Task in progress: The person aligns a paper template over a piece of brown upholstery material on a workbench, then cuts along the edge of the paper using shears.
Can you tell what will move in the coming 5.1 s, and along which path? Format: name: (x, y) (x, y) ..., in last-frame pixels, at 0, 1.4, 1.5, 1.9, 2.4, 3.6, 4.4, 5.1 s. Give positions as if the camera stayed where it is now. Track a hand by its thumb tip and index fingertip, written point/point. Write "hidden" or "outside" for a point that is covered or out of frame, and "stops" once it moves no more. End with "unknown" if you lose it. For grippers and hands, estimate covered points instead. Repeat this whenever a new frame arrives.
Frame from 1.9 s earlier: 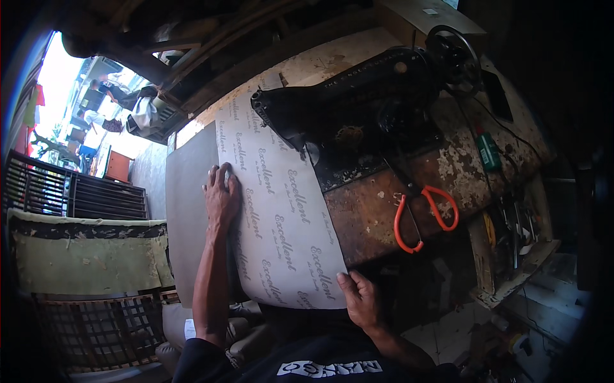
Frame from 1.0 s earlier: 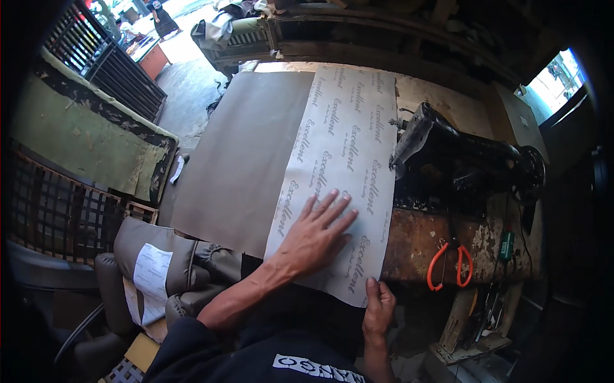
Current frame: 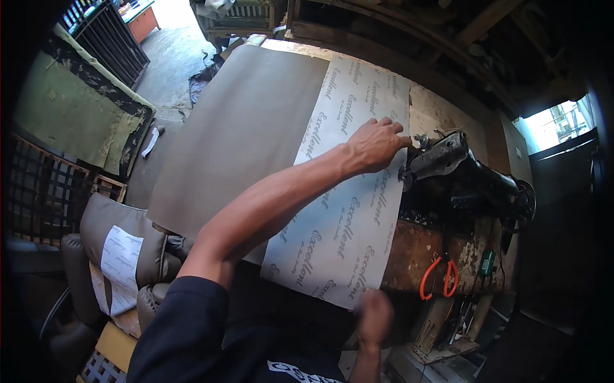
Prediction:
large brown upholstery sheet with white printed panel: (293, 158) (292, 162) (292, 162) (292, 162) (292, 162) (285, 182) (286, 182) (289, 171)
orange-handled shears: (442, 263) (442, 264) (441, 261) (426, 259) (318, 164) (453, 257) stops
left hand: (387, 146)/(404, 143) (299, 3)/(299, 21) (283, 16)/(274, 32) (235, 67)/(228, 92) (192, 88)/(195, 102) (272, 217)/(278, 189) (272, 218)/(278, 190) (276, 204)/(285, 175)
right hand: (367, 290)/(359, 291) (430, 287)/(444, 274) (434, 286)/(450, 267) (412, 287)/(424, 253) (312, 178)/(312, 159) (345, 296)/(354, 287) (353, 300)/(372, 281) (366, 286)/(380, 269)

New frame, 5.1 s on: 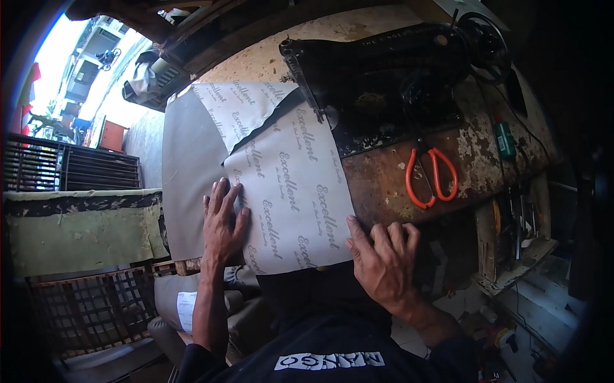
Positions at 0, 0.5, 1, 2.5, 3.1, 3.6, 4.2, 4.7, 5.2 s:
large brown upholstery sheet with white printed panel: (251, 177) (249, 164) (248, 143) (246, 117) (242, 192) (241, 215) (225, 228) (220, 233) (208, 236)
orange-handled shears: (426, 161) (426, 161) (426, 161) (426, 161) (426, 161) (426, 161) (433, 163) (299, 221) (402, 137)
left hand: (244, 211)/(237, 186) (241, 189)/(234, 164) (240, 164)/(233, 143) (206, 141)/(199, 126) (206, 232)/(203, 227) (286, 191)/(283, 160) (254, 211)/(244, 195) (244, 214)/(237, 207) (242, 246)/(244, 241)
right hand: (353, 244)/(355, 220) (345, 217)/(347, 193) (341, 187)/(341, 164) (337, 79)/(328, 68) (475, 59)/(466, 49) (495, 17)/(497, 14) (438, 177)/(442, 140) (296, 235)/(302, 219) (267, 256)/(265, 218)

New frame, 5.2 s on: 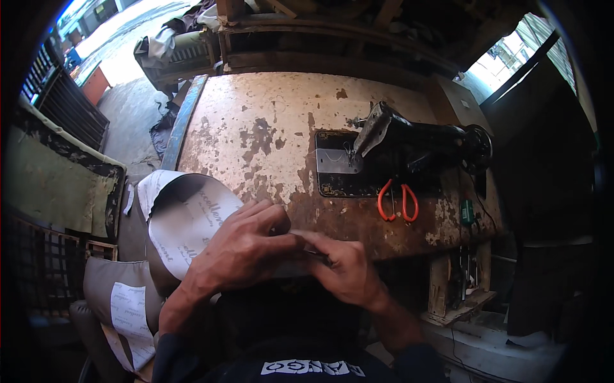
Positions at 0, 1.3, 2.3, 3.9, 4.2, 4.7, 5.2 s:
large brown upholstery sheet with white printed panel: (197, 230) (232, 196) (213, 165) stops
smaller brown upholstery piece with white printed backing: (129, 318) (128, 311) (320, 185) (441, 201) (328, 239) (326, 235) (358, 238)
left hand: (278, 246)/(288, 240) (157, 322)/(137, 315) (225, 207)/(249, 196) (321, 107)/(339, 97) (226, 305)/(226, 296) (327, 240)/(325, 229) (340, 213)/(331, 207)
right hand: (304, 259)/(307, 224) (361, 206)/(365, 191) (363, 260)/(347, 237) (351, 241)/(356, 225) (347, 269)/(341, 256) (345, 287)/(343, 269) (354, 289)/(359, 269)

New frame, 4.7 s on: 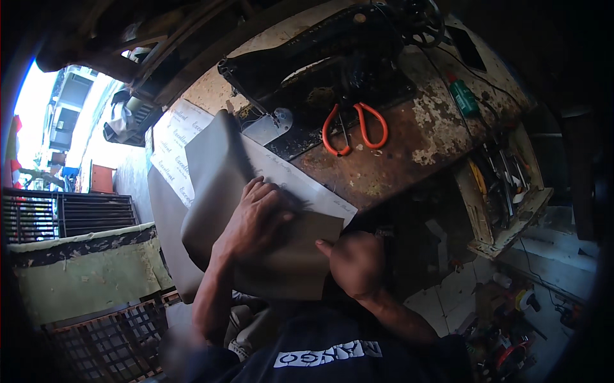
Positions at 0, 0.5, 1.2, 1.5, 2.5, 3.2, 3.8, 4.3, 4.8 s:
large brown upholstery sheet with white printed panel: (182, 191) (182, 191) (182, 191) (182, 191) (182, 191) (182, 191) (182, 191) (182, 191) (152, 211)
orange-handled shears: (351, 117) (351, 117) (351, 117) (351, 117) (369, 140) (366, 169) (333, 177) (346, 179) (511, 203)
smaller brown upholstery piece with white printed backing: (254, 225) (268, 222) (271, 211) (273, 210) (260, 207) (253, 206) (249, 203) (251, 201) (241, 190)
left hand: (290, 217)/(283, 207) (283, 187)/(276, 183) (298, 186)/(299, 177) (303, 185)/(303, 175) (309, 187)/(310, 176) (306, 188)/(309, 177) (300, 191)/(308, 176) (301, 187)/(305, 174) (261, 146)/(266, 134)
right hand: (341, 255)/(323, 240) (348, 256)/(337, 235) (344, 247)/(333, 228) (345, 246)/(334, 226) (391, 144)/(383, 129) (400, 210)/(397, 150) (365, 210)/(354, 160) (380, 213)/(361, 161) (519, 207)/(530, 194)

